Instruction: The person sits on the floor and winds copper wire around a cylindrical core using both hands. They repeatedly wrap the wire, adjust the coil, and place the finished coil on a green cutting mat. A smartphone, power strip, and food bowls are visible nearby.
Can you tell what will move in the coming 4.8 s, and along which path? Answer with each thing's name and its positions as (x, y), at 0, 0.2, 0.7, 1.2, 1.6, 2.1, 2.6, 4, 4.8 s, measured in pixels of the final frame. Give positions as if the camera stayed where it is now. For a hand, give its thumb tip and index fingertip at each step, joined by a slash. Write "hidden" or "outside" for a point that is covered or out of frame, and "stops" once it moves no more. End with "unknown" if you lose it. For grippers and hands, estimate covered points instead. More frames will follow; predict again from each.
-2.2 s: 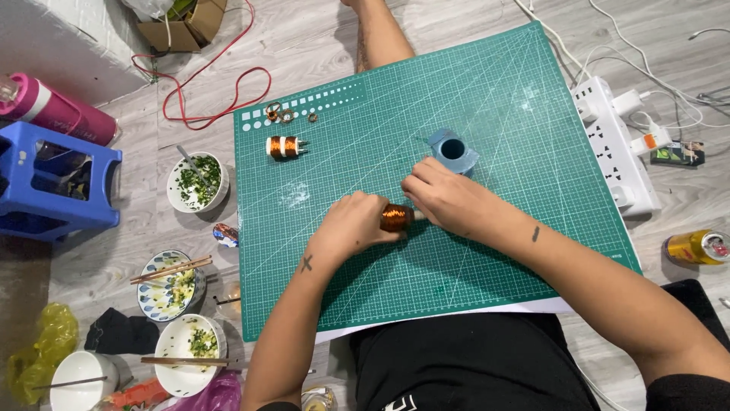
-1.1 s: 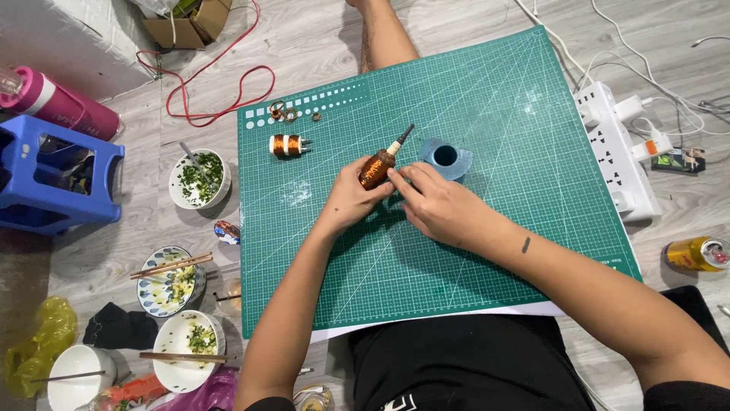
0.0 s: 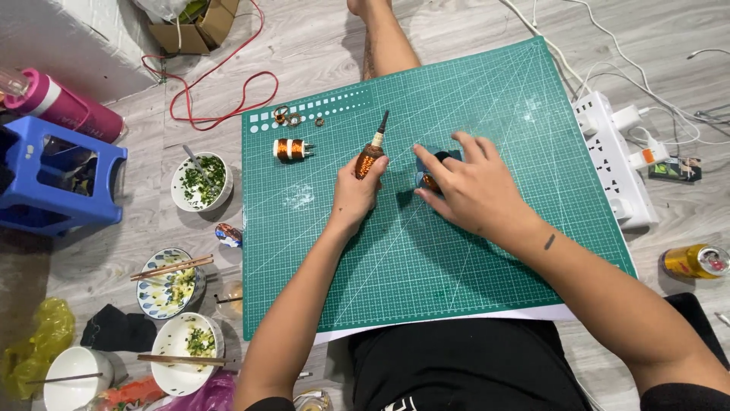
copper-wound core with metal shaft: (367, 162) (353, 155) (266, 142) (202, 147) (367, 166) (385, 180) (408, 210) (391, 180) (416, 212)
blue spool of copper wire: (439, 172) (440, 177) (475, 158) (516, 123) (524, 125) stops
left hand: (388, 154)/(382, 173) (369, 146)/(366, 164) (272, 127)/(282, 143) (205, 137)/(221, 142) (393, 166)/(386, 167) (412, 190)/(399, 186) (423, 230)/(413, 214) (413, 189)/(407, 189) (430, 229)/(417, 217)
right hand: (420, 186)/(418, 148) (416, 188)/(415, 136) (431, 166)/(456, 105) (470, 121)/(501, 65) (418, 186)/(415, 155) (418, 182)/(416, 182) (424, 178)/(420, 177) (427, 190)/(427, 194) (431, 197)/(436, 197)

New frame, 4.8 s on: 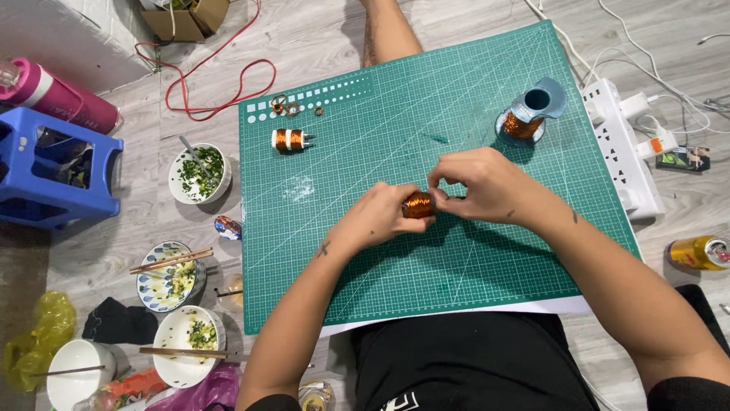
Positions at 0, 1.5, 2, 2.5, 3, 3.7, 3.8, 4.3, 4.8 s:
copper-wound core with metal shaft: (417, 204) (395, 183) (417, 207) (408, 176) (386, 163) (415, 213) (409, 200) (396, 170) (392, 170)
left hand: (432, 222)/(418, 209) (412, 192)/(405, 202) (430, 223)/(416, 210) (426, 190)/(404, 175) (412, 167)/(404, 167) (426, 230)/(411, 224) (424, 213)/(408, 210) (417, 185)/(400, 184) (415, 176)/(402, 182)
right hand: (433, 189)/(438, 190) (428, 182)/(428, 185) (436, 183)/(443, 183) (430, 181)/(430, 179) (426, 176)/(419, 173) (429, 179)/(429, 176) (426, 180)/(426, 177) (425, 180)/(416, 177) (424, 186)/(419, 181)

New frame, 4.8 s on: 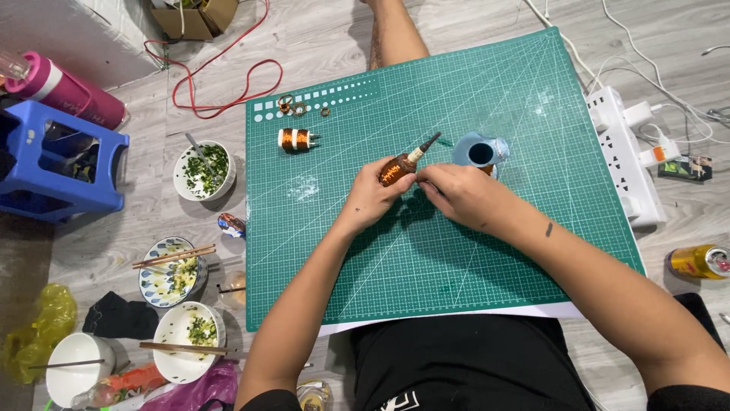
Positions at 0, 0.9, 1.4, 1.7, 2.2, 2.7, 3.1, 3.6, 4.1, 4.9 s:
copper-wound core with metal shaft: (396, 170) (380, 160) (357, 154) (323, 142) (227, 142) (319, 146) (389, 168) (389, 175) (393, 165) (407, 178)
blue spool of copper wire: (479, 158) (463, 166) (463, 168) (498, 148) (535, 123) (550, 128) stops
left hand: (418, 177)/(405, 183) (382, 148)/(394, 156) (356, 140)/(372, 150) (318, 127)/(337, 136) (205, 137)/(229, 131) (314, 137)/(329, 134) (388, 157)/(406, 164) (406, 190)/(405, 171) (406, 177)/(415, 153) (397, 184)/(418, 157)
right hand: (427, 187)/(423, 181) (448, 155)/(451, 124) (432, 179)/(441, 122) (458, 151)/(483, 101) (491, 120)/(533, 66) (451, 135)/(460, 87) (420, 175)/(411, 168) (433, 160)/(424, 162) (441, 152)/(435, 152) (453, 145)/(446, 145)

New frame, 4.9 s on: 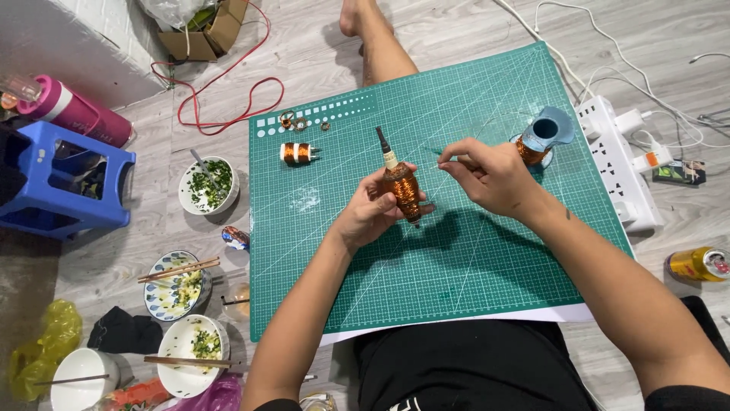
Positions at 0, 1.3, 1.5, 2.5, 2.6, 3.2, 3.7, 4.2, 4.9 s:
copper-wound core with metal shaft: (404, 190) (400, 165) (403, 166) (420, 194) (418, 197) (423, 203) (432, 209) (410, 181) (394, 165)
left hand: (394, 195)/(415, 169) (398, 175)/(388, 152) (408, 176)/(391, 154) (405, 207)/(405, 183) (405, 221)/(398, 191) (419, 217)/(392, 208) (428, 225)/(396, 213) (406, 202)/(380, 197) (396, 186)/(374, 185)
right hand: (446, 157)/(440, 157) (421, 195)/(418, 197) (419, 200)/(417, 199) (423, 178)/(423, 181) (423, 181)/(423, 182) (426, 182)/(426, 189) (430, 177)/(421, 187) (433, 203)/(442, 210) (432, 197)/(415, 195)

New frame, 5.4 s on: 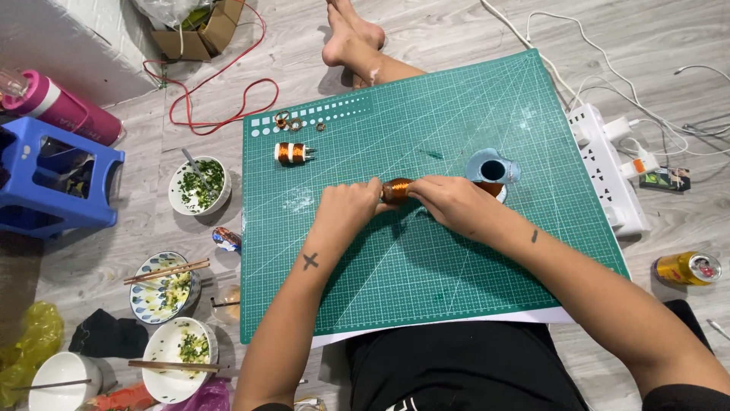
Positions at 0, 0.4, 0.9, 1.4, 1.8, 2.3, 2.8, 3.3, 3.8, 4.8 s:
copper-wound core with metal shaft: (398, 191) (401, 197) (411, 215) (399, 174) (415, 172) (405, 184) (390, 187) (376, 175) (363, 168) (214, 152)
blue spool of copper wire: (490, 177) (490, 177) (490, 177) (490, 177) (490, 177) (490, 177) (490, 177) (490, 177) (444, 168) (500, 147)
left hand: (385, 208)/(369, 194) (384, 211)/(369, 194) (399, 224)/(385, 204) (410, 194)/(381, 196) (423, 194)/(393, 200) (376, 181)/(379, 206) (398, 194)/(402, 188) (385, 173)/(390, 171) (380, 169)/(374, 172) (222, 140)/(226, 149)
right hand: (416, 192)/(413, 194) (414, 189)/(418, 193) (414, 196)/(406, 198) (409, 192)/(414, 198) (401, 189)/(410, 191) (401, 196)/(407, 176) (410, 183)/(392, 170) (405, 194)/(397, 174) (427, 170)/(422, 136) (455, 147)/(484, 99)

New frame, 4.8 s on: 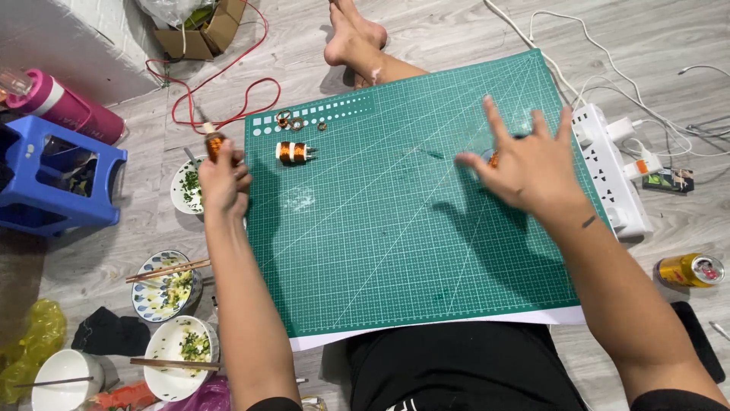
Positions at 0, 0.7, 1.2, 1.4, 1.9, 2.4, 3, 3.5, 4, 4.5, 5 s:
copper-wound core with metal shaft: (219, 152) (352, 166) (393, 191) (400, 202) (423, 229) (390, 188) (414, 213) (393, 183) (415, 221) (406, 194) (397, 176)
blue spool of copper wire: (505, 148) (508, 132) stops
left hand: (227, 140)/(230, 149) (377, 171)/(373, 160) (410, 212)/(411, 178) (406, 223)/(410, 178) (420, 243)/(413, 212) (395, 204)/(375, 177) (413, 228)/(408, 197) (403, 199)/(391, 171) (416, 237)/(413, 213) (417, 210)/(404, 188) (408, 192)/(398, 170)
right hand: (459, 149)/(489, 100) (421, 190)/(414, 152) (414, 196)/(419, 201) (426, 193)/(425, 201) (435, 178)/(434, 179) (428, 205)/(420, 201) (427, 195)/(428, 196) (424, 193)/(422, 195) (432, 190)/(434, 187) (423, 198)/(426, 194) (425, 190)/(421, 189)

